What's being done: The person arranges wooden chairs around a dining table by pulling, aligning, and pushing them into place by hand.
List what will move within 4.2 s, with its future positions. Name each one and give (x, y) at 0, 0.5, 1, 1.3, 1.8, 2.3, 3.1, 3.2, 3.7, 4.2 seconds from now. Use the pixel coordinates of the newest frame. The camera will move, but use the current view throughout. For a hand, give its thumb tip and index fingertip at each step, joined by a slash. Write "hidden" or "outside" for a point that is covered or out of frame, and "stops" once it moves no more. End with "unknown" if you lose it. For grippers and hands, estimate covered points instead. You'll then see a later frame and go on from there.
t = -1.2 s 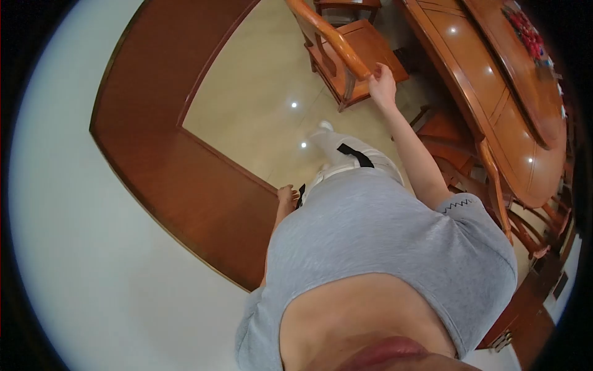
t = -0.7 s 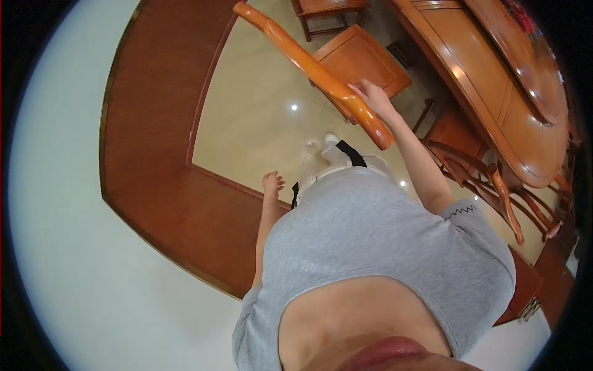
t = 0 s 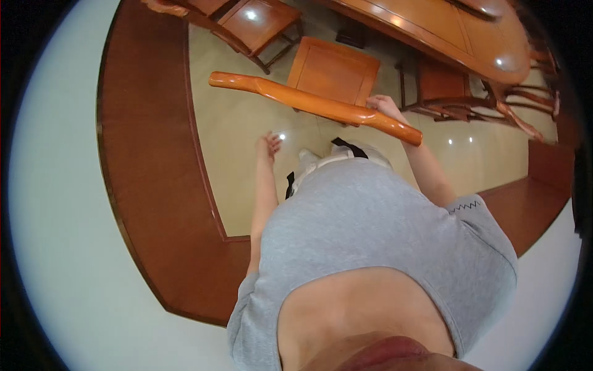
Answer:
wooden dining chair: (326, 91) (324, 94) (321, 102) (323, 95) (327, 82) (335, 73) (333, 70) (333, 71) (334, 69) (335, 66)
left hand: (267, 133)/(272, 131) (240, 78)/(257, 81) (272, 76)/(283, 83) (275, 73)/(283, 78) (281, 63)/(281, 67) (291, 43)/(290, 48) (296, 37)/(294, 40) stops
right hand: (369, 100)/(367, 103) (376, 108)/(372, 112) (363, 116)/(368, 121) (376, 103)/(371, 107) (380, 92)/(376, 95) (384, 85)/(379, 87) (380, 75)/(377, 77) stops

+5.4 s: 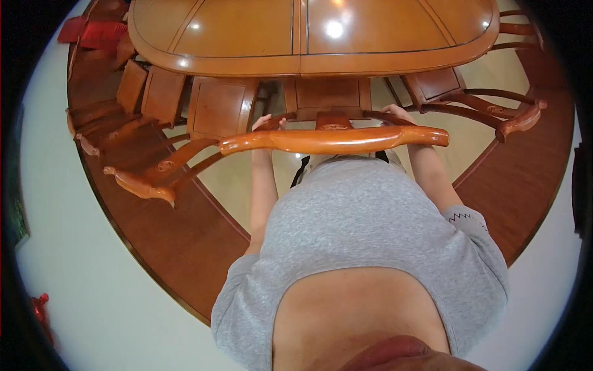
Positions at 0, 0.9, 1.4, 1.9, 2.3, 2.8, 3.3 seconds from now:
wooden dining chair: (332, 117) (329, 98) stops
left hand: (267, 114)/(283, 118) (319, 146)/(325, 150) (324, 166)/(344, 161) (287, 219)/(303, 216) (228, 255)/(241, 254) (171, 230)/(181, 231) (135, 199)/(144, 200)
right hand: (383, 117)/(382, 117) (348, 152)/(349, 149) (309, 194)/(305, 181) (262, 258)/(264, 251) (232, 288)/(234, 282) (180, 272)/(182, 268) (121, 225)/(124, 221)

